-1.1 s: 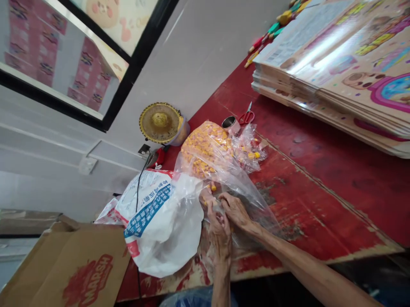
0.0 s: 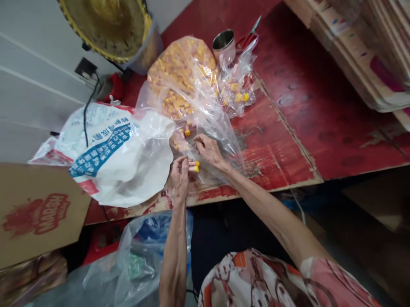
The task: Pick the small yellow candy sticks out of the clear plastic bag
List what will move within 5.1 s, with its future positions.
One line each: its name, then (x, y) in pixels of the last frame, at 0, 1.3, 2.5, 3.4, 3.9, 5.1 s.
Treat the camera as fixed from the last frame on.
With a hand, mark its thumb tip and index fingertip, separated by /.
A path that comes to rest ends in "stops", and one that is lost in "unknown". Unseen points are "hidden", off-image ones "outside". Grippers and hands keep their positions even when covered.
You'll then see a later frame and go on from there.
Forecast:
bunch of yellow-capped candy sticks: (193, 166) (189, 164) (182, 170) (171, 175) hidden (146, 219)
left hand: (185, 158)/(186, 158) (184, 155)/(179, 152) (176, 160)/(177, 159) (184, 164)/(188, 163) (183, 164)/(186, 162) (161, 201)/(161, 198)
right hand: (197, 143)/(190, 141) (196, 145)/(190, 145) (196, 147)/(191, 146) (185, 132)/(185, 132) (194, 146)/(192, 145) (183, 172)/(177, 164)

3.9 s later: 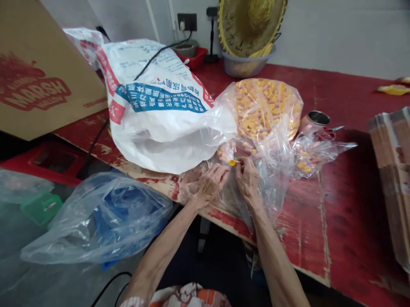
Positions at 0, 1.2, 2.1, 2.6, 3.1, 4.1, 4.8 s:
bunch of yellow-capped candy sticks: hidden (182, 181) hidden hidden hidden hidden (137, 214)
pink candy stick with yellow cap: (234, 163) hidden (222, 168) (221, 171) (224, 169) (227, 168) (234, 181)
left hand: (223, 171)/(227, 172) (175, 183)/(177, 181) (182, 137)/(187, 136) (193, 129)/(196, 128) unknown
right hand: (239, 164)/(235, 161) (216, 177)/(215, 165) (224, 169)/(220, 168) (223, 171)/(218, 169) (223, 169)/(222, 166) (227, 168)/(221, 170) (243, 162)/(234, 165)

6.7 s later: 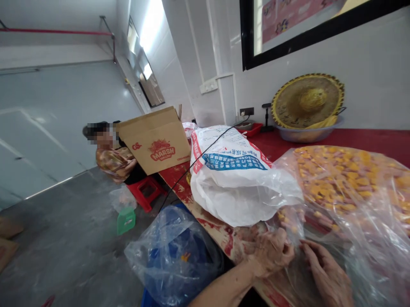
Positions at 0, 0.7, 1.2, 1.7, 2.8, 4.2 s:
left hand: (286, 248)/(284, 243) (287, 246)/(284, 241) (284, 245)/(283, 239) (283, 244)/(282, 240) (284, 229)/(283, 234) unknown
right hand: (304, 245)/(299, 244) (300, 248)/(294, 244) (298, 243)/(293, 242) (299, 244)/(294, 242) (297, 244)/(286, 224) (301, 235)/(295, 223)

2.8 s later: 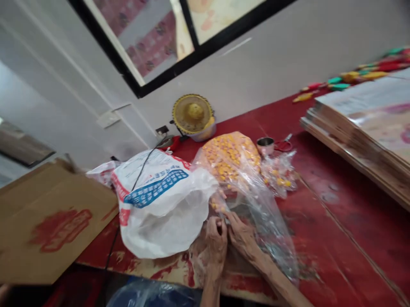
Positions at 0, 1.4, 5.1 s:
right hand: (230, 224)/(219, 213) (229, 214)/(223, 208) unknown

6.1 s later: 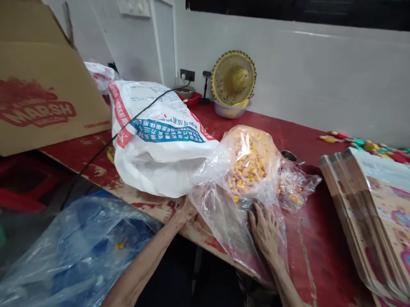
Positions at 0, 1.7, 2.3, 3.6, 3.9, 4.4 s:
clear plastic bag of yellow candy sticks: (247, 179) (254, 174) stops
white woven sack with blue and red print: (165, 138) (174, 143) (167, 141) (176, 145) stops
pink candy stick with yellow cap: hidden hidden (244, 215) (243, 209) (234, 211) (216, 226)

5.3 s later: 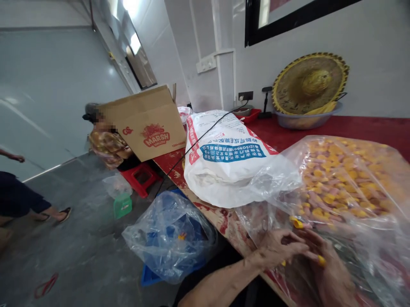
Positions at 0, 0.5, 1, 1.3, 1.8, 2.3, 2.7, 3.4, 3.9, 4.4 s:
pink candy stick with yellow cap: (284, 261) (291, 256) (285, 258) hidden hidden hidden hidden (278, 244) (277, 240) (276, 237)
pink candy stick with yellow cap: (316, 258) (310, 241) (306, 243) (301, 238) (302, 219) (308, 222) (317, 226) (293, 232) (290, 230) (288, 227)
left hand: (313, 247)/(302, 245) (304, 231)/(291, 232) (302, 233)/(293, 237) (294, 235)/(294, 237) (296, 232)/(324, 231) (308, 243)/(310, 232) (315, 242)/(317, 237) (297, 222)/(287, 219) (311, 234)/(294, 228) (296, 220)/(281, 216)
right hand: (316, 236)/(300, 233) (316, 236)/(310, 238) unknown

